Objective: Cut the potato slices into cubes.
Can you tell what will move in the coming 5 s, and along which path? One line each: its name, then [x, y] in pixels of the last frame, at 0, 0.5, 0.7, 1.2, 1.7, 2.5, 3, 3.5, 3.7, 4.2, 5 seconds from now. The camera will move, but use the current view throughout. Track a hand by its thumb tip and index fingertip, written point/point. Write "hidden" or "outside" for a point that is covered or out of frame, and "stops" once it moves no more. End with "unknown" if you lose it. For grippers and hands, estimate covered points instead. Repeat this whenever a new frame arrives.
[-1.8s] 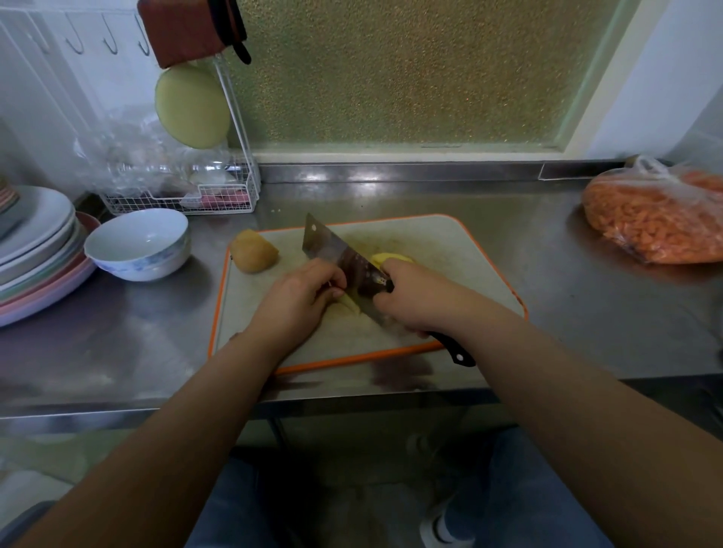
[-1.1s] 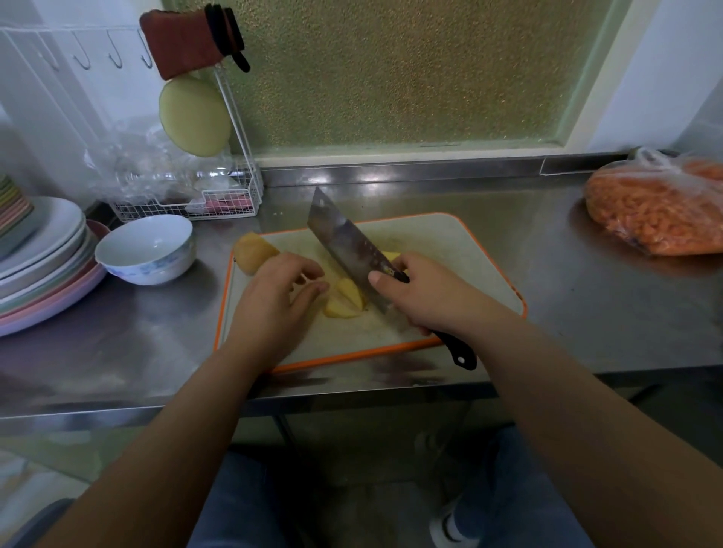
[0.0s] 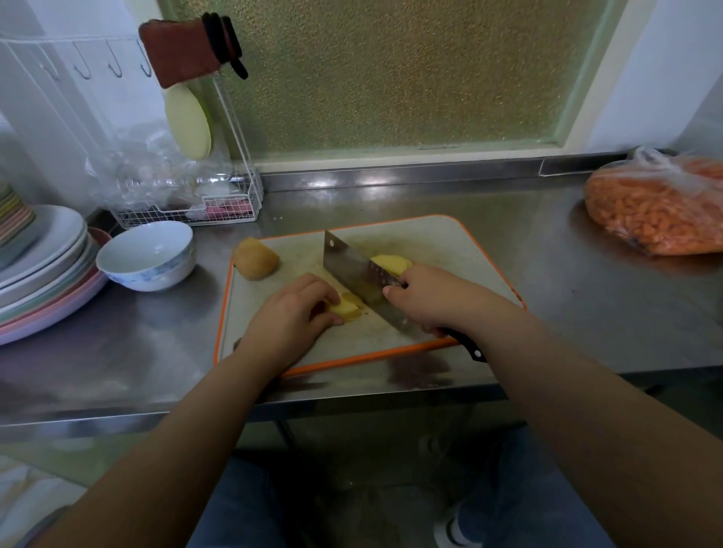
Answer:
steel cleaver with black handle: [371, 282] [371, 271] [354, 283] [347, 284] [348, 278] [348, 274] [355, 273] [347, 276] [345, 278] [347, 272] [353, 280]
left hand: [340, 319]/[336, 301] [346, 311]/[342, 301] [347, 313]/[338, 301] [344, 309]/[337, 303] [351, 309]/[341, 303] [346, 299]/[346, 300] [343, 299]/[342, 303] [342, 299]/[342, 300] [341, 298]/[342, 300] [338, 302]/[339, 305] [336, 303]/[336, 306]
right hand: [386, 283]/[403, 305] [389, 280]/[401, 300] [376, 292]/[386, 306] [373, 303]/[382, 310] [383, 295]/[386, 306] [388, 287]/[393, 297] [380, 291]/[391, 305] [389, 293]/[390, 303] [388, 299]/[392, 309] [376, 288]/[391, 301] [372, 293]/[391, 308]

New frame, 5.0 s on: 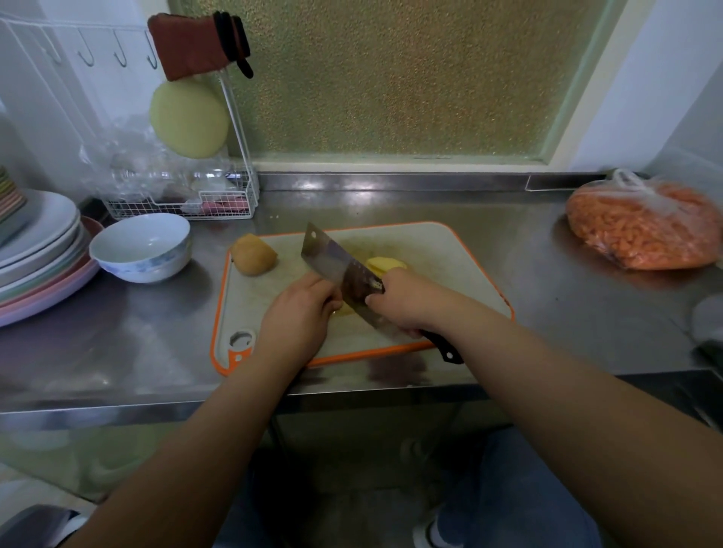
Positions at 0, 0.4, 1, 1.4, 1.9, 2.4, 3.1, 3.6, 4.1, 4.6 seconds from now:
steel cleaver with black handle: [352, 279] [341, 278] [351, 258] [348, 274] [338, 276] [342, 271] [332, 276] [345, 269] [332, 279] [343, 284]
right hand: [370, 292]/[388, 307] [371, 292]/[377, 301] [376, 274]/[390, 293] [374, 287]/[387, 302] [374, 289]/[386, 298] [364, 288]/[383, 301] [362, 298]/[368, 302] [364, 286]/[380, 303] [360, 299]/[360, 303] [367, 301]/[379, 310]

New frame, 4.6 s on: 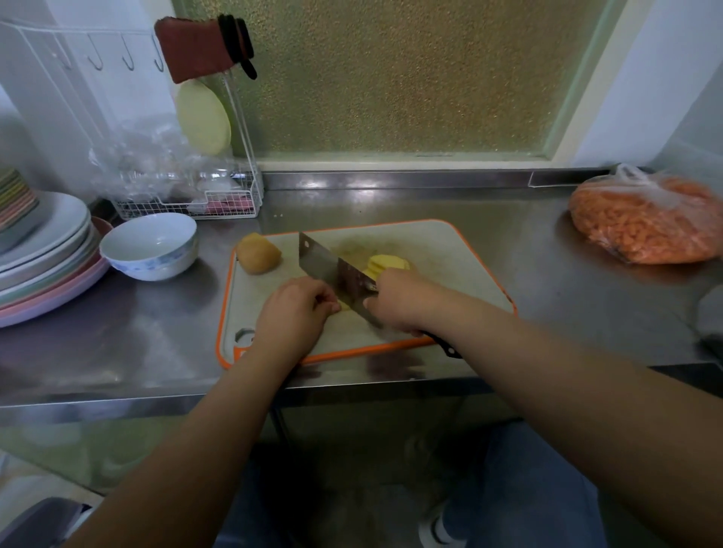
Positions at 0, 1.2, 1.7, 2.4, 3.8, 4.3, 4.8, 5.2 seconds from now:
steel cleaver with black handle: [346, 280] [337, 278] [332, 282] [349, 310] [394, 241] [383, 261] [379, 271] [395, 259]
first batch of potato slices: [343, 305] [337, 309] [336, 310] [348, 291] [355, 294] [357, 291] [353, 293] [347, 294]
second batch of potato slices: [389, 264] [389, 264] [389, 264] [389, 264] [389, 264] [389, 264] [405, 260] [422, 252]
left hand: [336, 301]/[331, 303] [329, 305]/[329, 308] [323, 305]/[327, 307] [340, 277]/[325, 290] [364, 310]/[365, 273] [363, 296]/[354, 280] [360, 298]/[350, 278] [347, 305]/[332, 274]
right hand: [369, 296]/[381, 306] [359, 302]/[364, 308] [359, 301]/[361, 310] [342, 322]/[365, 292] [413, 263]/[419, 286] [408, 275]/[413, 290] [411, 279]/[409, 293] [415, 273]/[418, 280]

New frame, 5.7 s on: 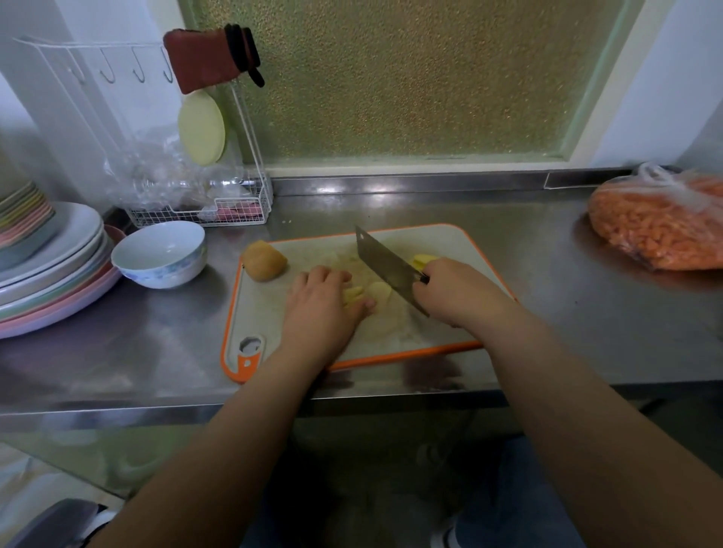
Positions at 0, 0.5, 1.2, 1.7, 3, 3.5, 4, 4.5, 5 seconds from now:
steel cleaver with black handle: [393, 268] [419, 255] [412, 250] [369, 268] [356, 268] [359, 271] [347, 283] [345, 277] [348, 262]
first batch of potato slices: [356, 295] [358, 306] [348, 306] [353, 296] [362, 301] [359, 301] [354, 313] [349, 311] [343, 306]
left hand: [369, 295]/[349, 273] [391, 295]/[384, 276] [361, 254]/[366, 254] [356, 300]/[342, 282] [353, 297]/[349, 300] [350, 297]/[347, 295] [344, 305]/[344, 305] [339, 302]/[339, 304] [337, 309]/[336, 300]
right hand: [420, 282]/[426, 294] [439, 273]/[448, 289] [428, 266]/[439, 284] [390, 282]/[401, 296] [388, 285]/[393, 287] [381, 290]/[389, 293] [379, 295]/[382, 296] [376, 289]/[381, 294] [368, 282]/[376, 292]

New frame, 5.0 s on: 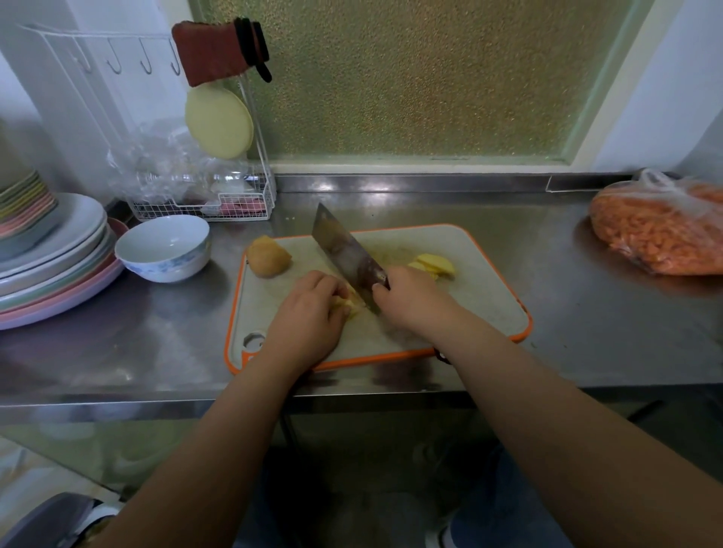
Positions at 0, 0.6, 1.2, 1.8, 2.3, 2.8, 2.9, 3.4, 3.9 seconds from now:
steel cleaver with black handle: [355, 260] [344, 281] [346, 282] [340, 282] [343, 278] [338, 279] [342, 280] [328, 293] [325, 292]
first batch of potato slices: [348, 304] [348, 312] [335, 310] [339, 314] [346, 312] [343, 315] [339, 313] [355, 288] [353, 286]
left hand: [342, 306]/[341, 298] [339, 305]/[339, 307] [326, 311]/[319, 301] [329, 305]/[329, 306] [339, 311]/[337, 309] [337, 312]/[334, 315] [330, 305]/[330, 308] [323, 313]/[320, 319] [317, 316]/[316, 317]
right hand: [374, 280]/[382, 290] [372, 295]/[375, 302] [376, 297]/[381, 306] [370, 298]/[373, 309] [375, 296]/[379, 300] [363, 300]/[369, 305] [366, 296]/[371, 306] [358, 315]/[363, 319] [358, 308]/[363, 314]

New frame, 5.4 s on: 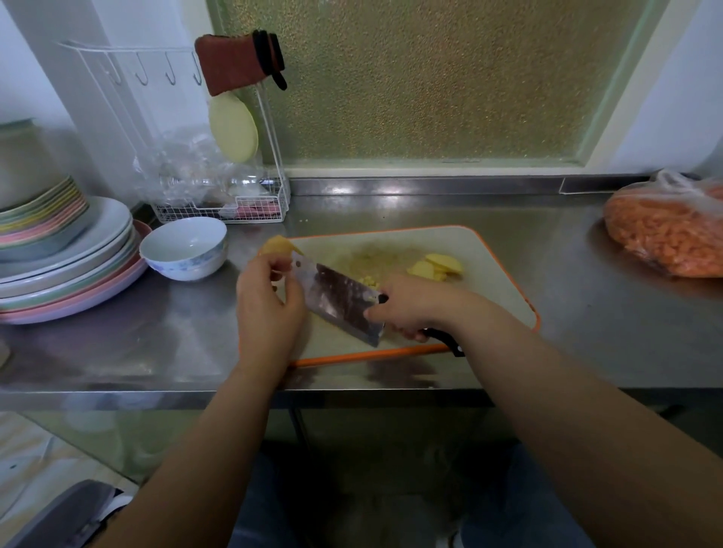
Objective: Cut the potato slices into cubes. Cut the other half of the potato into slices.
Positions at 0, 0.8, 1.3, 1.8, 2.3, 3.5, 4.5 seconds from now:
steel cleaver with black handle: [345, 302] [382, 264] [407, 302] [453, 282] [502, 258] [534, 259] [444, 249]
first batch of potato slices: [368, 282] [384, 267] [398, 267] [402, 289] [400, 276] stops
second batch of potato slices: [442, 264] [442, 264] [442, 264] [442, 264] [442, 264] [451, 264] [364, 285]
left hand: [291, 278]/[291, 263] [323, 261]/[317, 230] [409, 281]/[416, 262] [396, 243]/[392, 240] [401, 261]/[412, 239] [456, 258]/[446, 252] [360, 286]/[373, 263]
right hand: [371, 310]/[384, 321] [403, 283]/[423, 265] [413, 303]/[432, 276] [482, 308]/[511, 284] [506, 274]/[544, 273] [536, 271]/[564, 272] [465, 272]/[466, 260]

